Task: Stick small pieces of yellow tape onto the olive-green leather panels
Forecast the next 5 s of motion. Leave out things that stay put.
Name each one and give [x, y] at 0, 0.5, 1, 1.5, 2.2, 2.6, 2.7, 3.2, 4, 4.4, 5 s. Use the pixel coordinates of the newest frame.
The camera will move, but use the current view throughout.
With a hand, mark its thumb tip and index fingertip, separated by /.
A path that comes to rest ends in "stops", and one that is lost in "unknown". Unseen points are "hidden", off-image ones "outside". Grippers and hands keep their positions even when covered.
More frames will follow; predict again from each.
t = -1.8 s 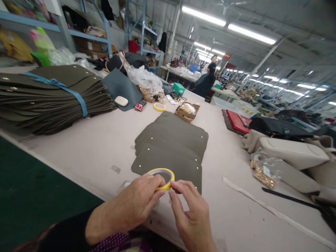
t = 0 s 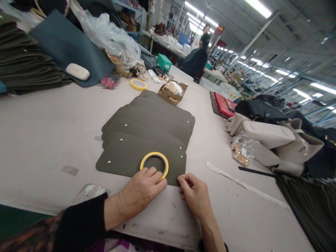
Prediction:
yellow tape roll: [154, 167] [153, 166] [153, 166] [150, 177] [156, 166] [156, 164] [155, 165] [154, 164] [154, 164] [149, 161] [149, 173]
olive-green leather panel: [140, 158] [140, 158] [140, 158] [140, 158] [140, 158] [140, 158] [140, 158] [140, 158] [140, 158] [128, 175] [125, 184]
left hand: [162, 185]/[159, 187] [161, 186]/[159, 188] [160, 185]/[160, 187] [156, 188]/[169, 171] [166, 183]/[165, 189] [162, 184]/[160, 186] [162, 184]/[160, 187] [162, 184]/[160, 187] [162, 183]/[160, 186] [158, 175]/[167, 170] [158, 187]/[162, 189]
right hand: [180, 178]/[179, 184] [186, 178]/[185, 176] [180, 176]/[178, 179] [173, 188]/[168, 180] [173, 179]/[171, 183] [179, 166]/[177, 171] [178, 165]/[177, 171] [177, 167]/[176, 171] [177, 164]/[174, 164] [173, 182]/[172, 188] [169, 190]/[163, 192]

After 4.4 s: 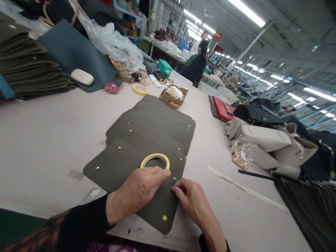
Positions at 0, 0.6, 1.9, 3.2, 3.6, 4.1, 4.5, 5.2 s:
yellow tape roll: [155, 166] [155, 176] [154, 162] [161, 166] [165, 160] [161, 159] [159, 159] [156, 152]
olive-green leather panel: [134, 179] [130, 190] stops
olive-green leather panel: [147, 146] [147, 146] [147, 146] [147, 146] [147, 146] [147, 146] [147, 146] [137, 164]
left hand: [163, 179]/[172, 175] [163, 191]/[167, 193] [160, 176]/[162, 178] [168, 180]/[176, 175] [174, 173]/[172, 178] [168, 173]/[167, 176] [167, 174]/[166, 176] [163, 165]/[164, 167]
right hand: [176, 186]/[175, 191] [174, 194]/[168, 196] [178, 178]/[179, 168] [178, 180]/[171, 182] [182, 170]/[179, 173] [179, 169]/[177, 172] [183, 170]/[180, 169] [173, 183]/[170, 186]

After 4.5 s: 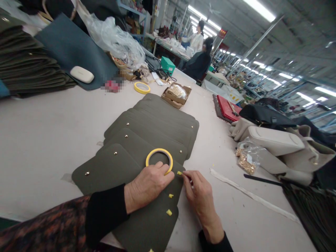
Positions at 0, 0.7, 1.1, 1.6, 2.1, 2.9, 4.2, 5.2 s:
yellow tape roll: [159, 162] [156, 155] [157, 165] [156, 163] [152, 163] [152, 163] [161, 163] [154, 160]
olive-green leather panel: [141, 156] [135, 167] [130, 169] stops
left hand: [167, 178]/[166, 181] [163, 169]/[165, 172] [167, 177]/[176, 165] [165, 177]/[164, 182] [159, 180]/[159, 182] [159, 180]/[159, 183] [169, 179]/[168, 184] [160, 175]/[161, 179]
right hand: [185, 175]/[182, 174] [174, 189]/[171, 192] [175, 182]/[169, 178] [173, 179]/[170, 180] [175, 173]/[173, 177] [175, 173]/[171, 175] [179, 172]/[178, 177] [181, 173]/[177, 173]

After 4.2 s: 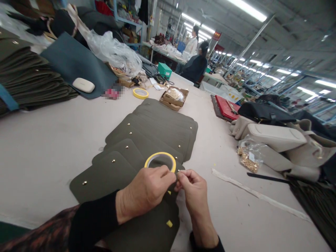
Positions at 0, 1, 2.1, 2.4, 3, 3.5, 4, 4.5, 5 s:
yellow tape roll: [160, 165] [154, 163] [151, 168] [149, 165] [154, 155] [149, 154] stops
olive-green leather panel: [144, 150] [144, 150] [144, 150] [144, 150] [144, 150] [131, 161] [121, 159] stops
left hand: [169, 180]/[168, 185] [161, 177]/[162, 181] [160, 181]/[165, 177] [159, 173]/[160, 180] [160, 168]/[160, 171] [158, 168]/[158, 170] [158, 169]/[157, 171] [159, 167]/[157, 168] [158, 166]/[157, 168]
right hand: [179, 173]/[178, 178] [182, 174]/[178, 174] [170, 183]/[163, 184] [169, 178]/[165, 179] [176, 154]/[177, 155] [169, 174]/[169, 178] [168, 173]/[167, 168] [172, 182]/[168, 183] [172, 173]/[174, 182]

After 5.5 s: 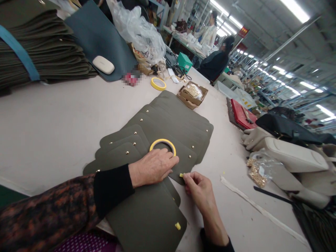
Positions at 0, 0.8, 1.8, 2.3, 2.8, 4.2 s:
yellow tape roll: [163, 150] [163, 150] [170, 156] [169, 156] [172, 155] [165, 156]
left hand: [170, 172]/[172, 166] [171, 171]/[172, 168] [178, 171]/[189, 158] [177, 169]/[178, 171] [182, 165]/[180, 169] [169, 170]/[172, 173]
right hand: [185, 173]/[185, 182] [186, 179]/[181, 181] [188, 174]/[183, 169] [189, 174]/[183, 175] [193, 165]/[191, 169] [188, 166]/[183, 166]

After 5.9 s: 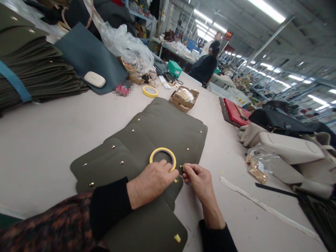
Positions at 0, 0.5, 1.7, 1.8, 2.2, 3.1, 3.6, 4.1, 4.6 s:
yellow tape roll: [163, 161] [162, 161] [168, 158] [169, 158] [172, 158] [166, 151] [163, 151] [159, 150] [167, 154]
olive-green leather panel: [153, 142] [153, 142] [153, 142] [153, 142] [153, 142] [153, 142] [153, 142] [142, 150] [143, 151]
left hand: [170, 175]/[170, 178] [169, 176]/[170, 178] [177, 169]/[188, 158] [178, 169]/[188, 158] [179, 168]/[181, 169] [173, 166]/[172, 168] [169, 164]/[170, 167] [168, 162]/[170, 164] [176, 169]/[185, 156]
right hand: [185, 165]/[183, 167] [183, 166]/[183, 161] [187, 172]/[183, 165] [187, 172]/[182, 168] [190, 173]/[184, 173] [188, 160]/[185, 163] [189, 164]/[184, 164] [186, 168]/[183, 170] [183, 170]/[178, 165]

